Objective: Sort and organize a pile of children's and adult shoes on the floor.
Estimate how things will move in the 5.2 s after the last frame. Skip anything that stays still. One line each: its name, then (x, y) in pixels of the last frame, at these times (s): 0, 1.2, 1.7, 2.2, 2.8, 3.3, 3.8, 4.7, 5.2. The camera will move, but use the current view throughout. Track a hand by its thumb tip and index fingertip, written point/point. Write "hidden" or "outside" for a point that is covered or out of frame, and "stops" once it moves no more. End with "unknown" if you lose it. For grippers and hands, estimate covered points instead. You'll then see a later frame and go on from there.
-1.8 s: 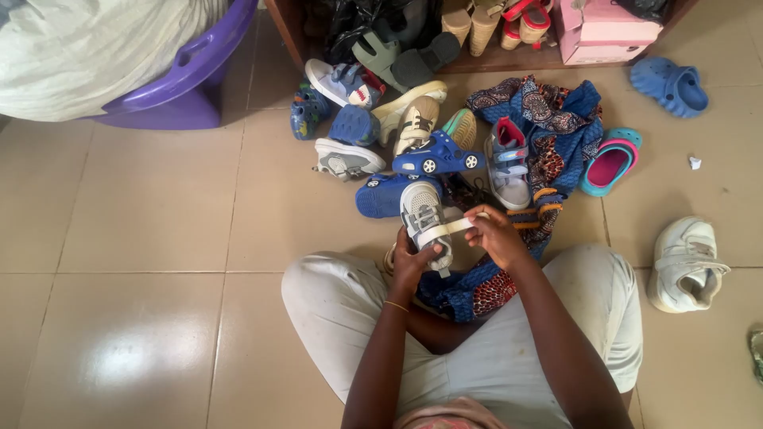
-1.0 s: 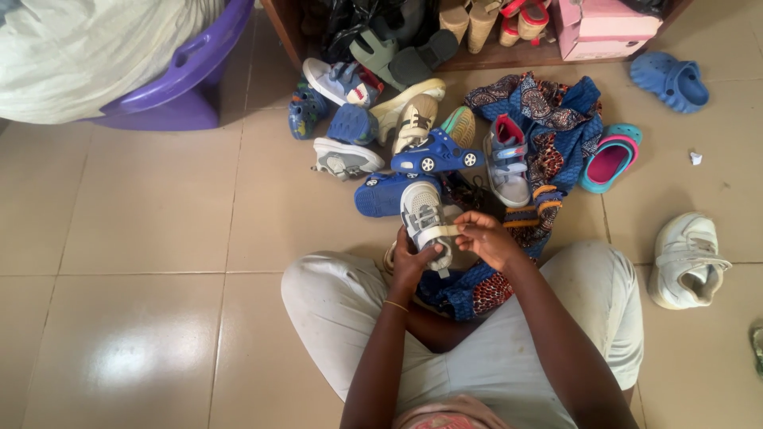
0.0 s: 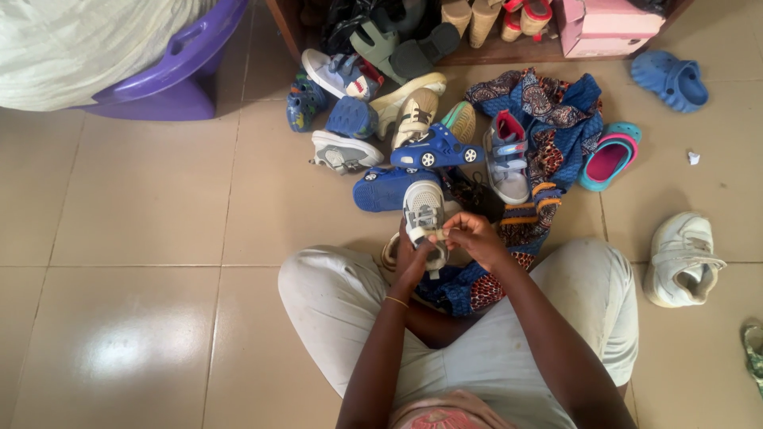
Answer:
grey and white child's sneaker with velcro strap: (426, 222) (423, 224) (423, 223) (425, 222) (438, 224) (440, 224) (441, 226) (426, 227) (426, 228)
left hand: (433, 237)/(412, 210) (417, 234)/(410, 214) (416, 231)/(412, 216) (417, 230)/(412, 214) (450, 250)/(424, 212) (447, 243)/(429, 215) (424, 240)/(422, 224) (403, 232)/(409, 214) (402, 229)/(409, 215)
right hand: (446, 231)/(445, 230) (439, 241)/(441, 227) (435, 244)/(441, 227) (439, 242)/(445, 231) (448, 240)/(452, 227) (447, 233)/(447, 224) (416, 273)/(413, 262) (443, 231)/(446, 226) (441, 233)/(445, 224)

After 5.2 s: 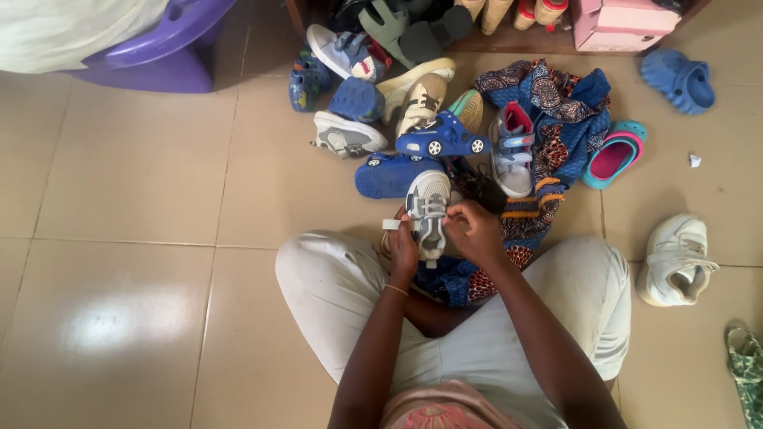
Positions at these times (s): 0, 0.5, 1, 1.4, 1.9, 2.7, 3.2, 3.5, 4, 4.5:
grey and white child's sneaker with velcro strap: (428, 214) (428, 216) (430, 214) (426, 211) (429, 212) (435, 220) (447, 210) (443, 206) (445, 199) (446, 198)
left hand: (404, 214)/(411, 201) (407, 219)/(412, 208) (413, 222)/(415, 214) (410, 222)/(410, 213) (411, 222)/(408, 211) (413, 220)/(418, 219) (426, 194)/(380, 181) (452, 214)/(454, 211) (465, 213)/(457, 204) (457, 212)/(455, 210)
right hand: (444, 220)/(448, 211) (451, 220)/(454, 199) (461, 215)/(457, 214) (451, 217)/(445, 205) (452, 213)/(457, 206) (458, 210)/(462, 207) (470, 206)/(474, 205) stops

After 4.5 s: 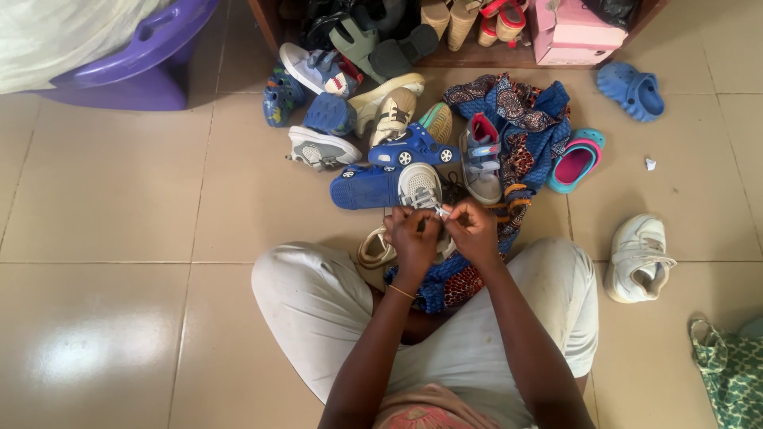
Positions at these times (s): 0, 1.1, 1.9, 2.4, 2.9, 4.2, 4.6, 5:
grey and white child's sneaker with velcro strap: (424, 206) (422, 211) (420, 215) (420, 215) (421, 220) (400, 218) (393, 220) (393, 218)
left hand: (436, 220)/(434, 217) (441, 229)/(428, 226) (427, 227)/(419, 228) (433, 232)/(426, 219) (427, 230)/(423, 226) (414, 227)/(414, 217) (410, 226)/(408, 223) (409, 223)/(407, 223)
right hand: (446, 218)/(453, 218) (445, 219)/(450, 218) (441, 218)/(448, 218) (440, 219)/(447, 218) (438, 219)/(444, 220) (422, 223)/(422, 219) (418, 222)/(423, 222) (411, 220)/(420, 225)

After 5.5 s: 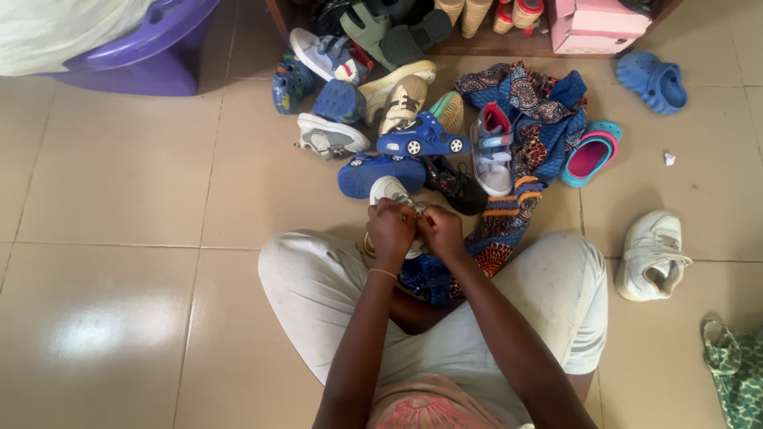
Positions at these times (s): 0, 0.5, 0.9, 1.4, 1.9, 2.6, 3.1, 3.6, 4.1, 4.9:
right hand: (418, 217)/(421, 219) (422, 219)/(425, 224) (420, 223)/(424, 223) (423, 223)/(428, 225) (421, 224)/(426, 227) (425, 223)/(429, 228) (423, 225)/(428, 229) (420, 224)/(426, 229) (432, 219)/(436, 214) (421, 218)/(423, 206)

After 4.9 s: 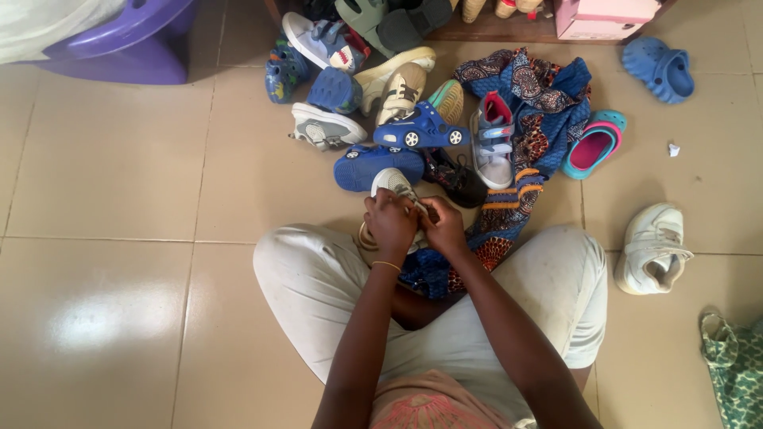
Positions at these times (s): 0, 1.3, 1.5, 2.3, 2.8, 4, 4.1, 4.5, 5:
left hand: (414, 210)/(409, 208) (382, 208)/(383, 206) (384, 213)/(392, 215) (394, 211)/(391, 220) (402, 218)/(393, 220) (405, 233)/(396, 203) (410, 233)/(400, 202) (447, 213)/(445, 196) (408, 206)/(413, 196)
right hand: (417, 211)/(419, 200) (408, 216)/(410, 200) (415, 211)/(421, 200) (422, 203)/(428, 188) (422, 206)/(419, 202) (466, 196)/(465, 187) (463, 195)/(463, 188) (449, 202)/(450, 192) (423, 223)/(421, 206)

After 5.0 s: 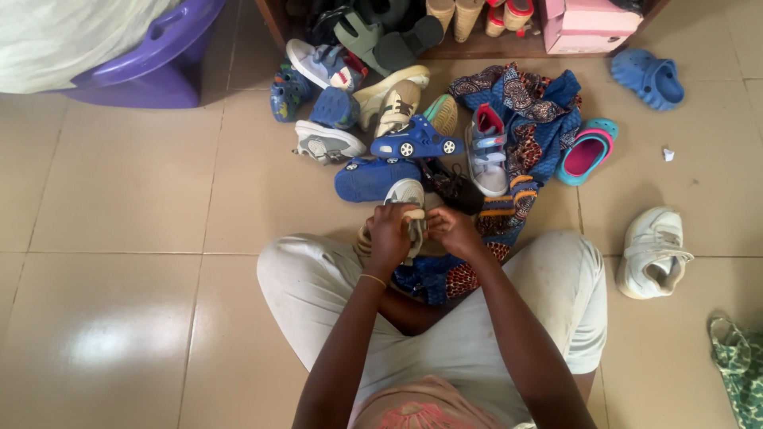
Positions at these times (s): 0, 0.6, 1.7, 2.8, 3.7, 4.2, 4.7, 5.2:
left hand: (409, 218)/(414, 208) (415, 231)/(420, 214) (420, 229)/(419, 218) (430, 238)/(430, 223) (424, 236)/(390, 210) (427, 236)/(391, 207) (409, 226)/(400, 207) (410, 237)/(390, 210)
right hand: (425, 235)/(422, 218) (431, 236)/(429, 224) (429, 237)/(429, 223) (435, 228)/(428, 222) (470, 220)/(461, 217) (458, 228)/(457, 225) (450, 224)/(443, 224) (437, 218)/(430, 217)

